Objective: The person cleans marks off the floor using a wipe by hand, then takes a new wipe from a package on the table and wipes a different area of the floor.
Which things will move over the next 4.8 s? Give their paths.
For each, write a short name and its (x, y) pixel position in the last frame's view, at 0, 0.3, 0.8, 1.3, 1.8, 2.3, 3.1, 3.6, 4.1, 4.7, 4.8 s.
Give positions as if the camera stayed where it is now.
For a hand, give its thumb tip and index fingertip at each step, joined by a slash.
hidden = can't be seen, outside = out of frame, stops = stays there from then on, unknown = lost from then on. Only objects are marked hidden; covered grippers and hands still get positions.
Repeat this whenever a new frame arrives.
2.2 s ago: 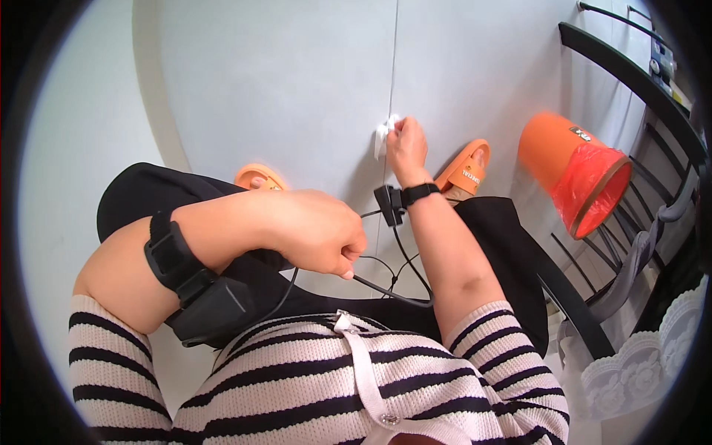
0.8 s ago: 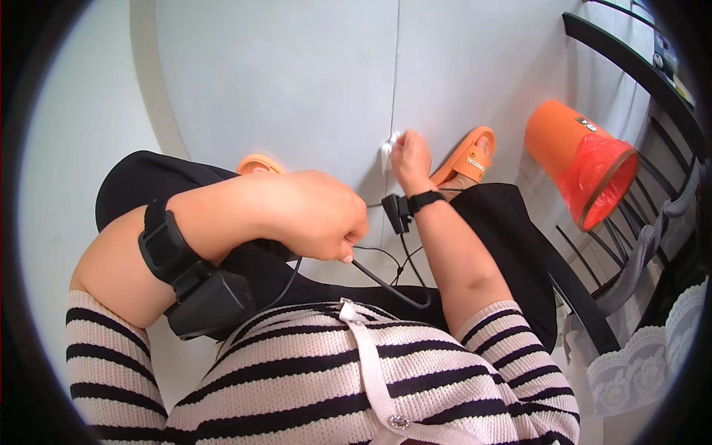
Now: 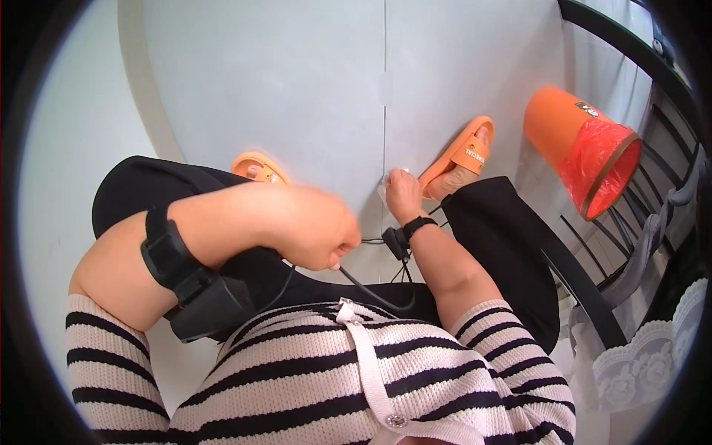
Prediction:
crumpled white wipe: (385, 182) (381, 158) (381, 62) (382, 208) (370, 212) (370, 206) (374, 217) (371, 234) (368, 232) (360, 195) (357, 184)
left hand: (333, 266)/(324, 255) (319, 275)/(305, 262) (321, 271)/(305, 254) (320, 263)/(315, 258) (315, 257)/(310, 255) (316, 258)/(311, 254) (308, 269)/(317, 259) (300, 272)/(307, 259) (302, 271)/(314, 261) (294, 263)/(316, 244) (307, 267)/(339, 238)
right hand: (390, 177)/(391, 176) (387, 157)/(388, 155) (391, 59)/(391, 58) (395, 202)/(396, 200) (378, 207)/(384, 209) (382, 201)/(386, 202) (388, 210)/(390, 209) (387, 225)/(387, 224) (380, 226)/(381, 225) (370, 190)/(370, 191) (369, 176)/(372, 175)

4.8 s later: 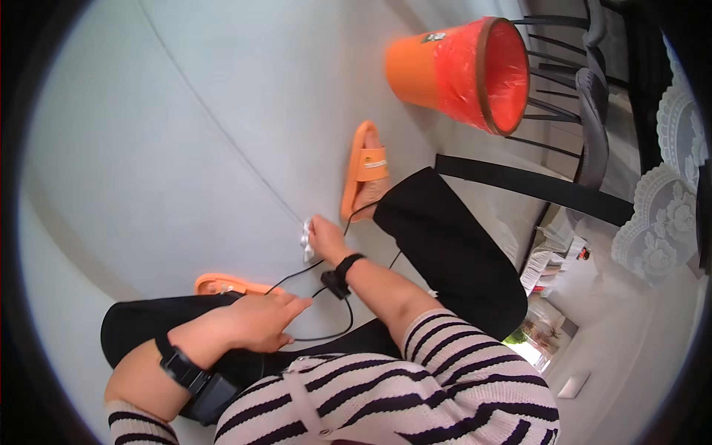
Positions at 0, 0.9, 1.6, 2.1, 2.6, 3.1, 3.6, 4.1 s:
crumpled white wipe: (307, 239) (460, 50) hidden (544, 120) (485, 161) (433, 195) (328, 274) (322, 271)
left hand: (289, 335)/(302, 299) (277, 249)/(266, 244) (380, 170)/(444, 152) (361, 151)/(421, 67) (260, 149)/(287, 108) (281, 152)/(291, 115) (333, 208)/(337, 173) (420, 239)/(408, 162)
right hand: (312, 227)/(314, 224) (502, 9)/outside unknown

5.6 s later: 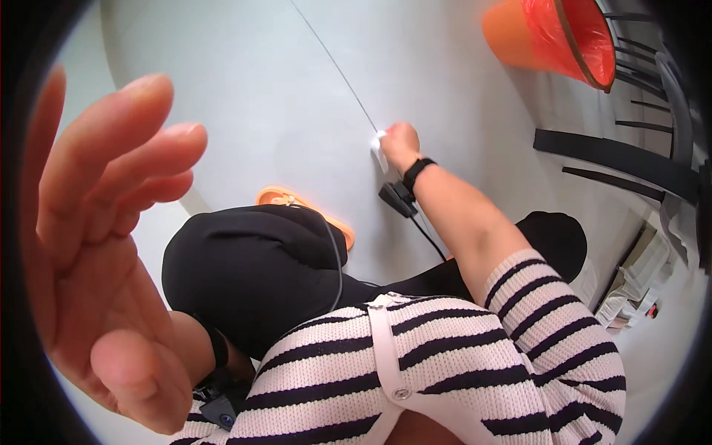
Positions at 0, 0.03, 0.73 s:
crumpled white wipe: (379, 148) (378, 138) (474, 80)
left hand: (127, 356)/(74, 110) (131, 364)/(72, 110) (409, 181)/(446, 97)
right hand: (387, 135)/(388, 136) (384, 126)/(386, 127) (493, 69)/(476, 59)

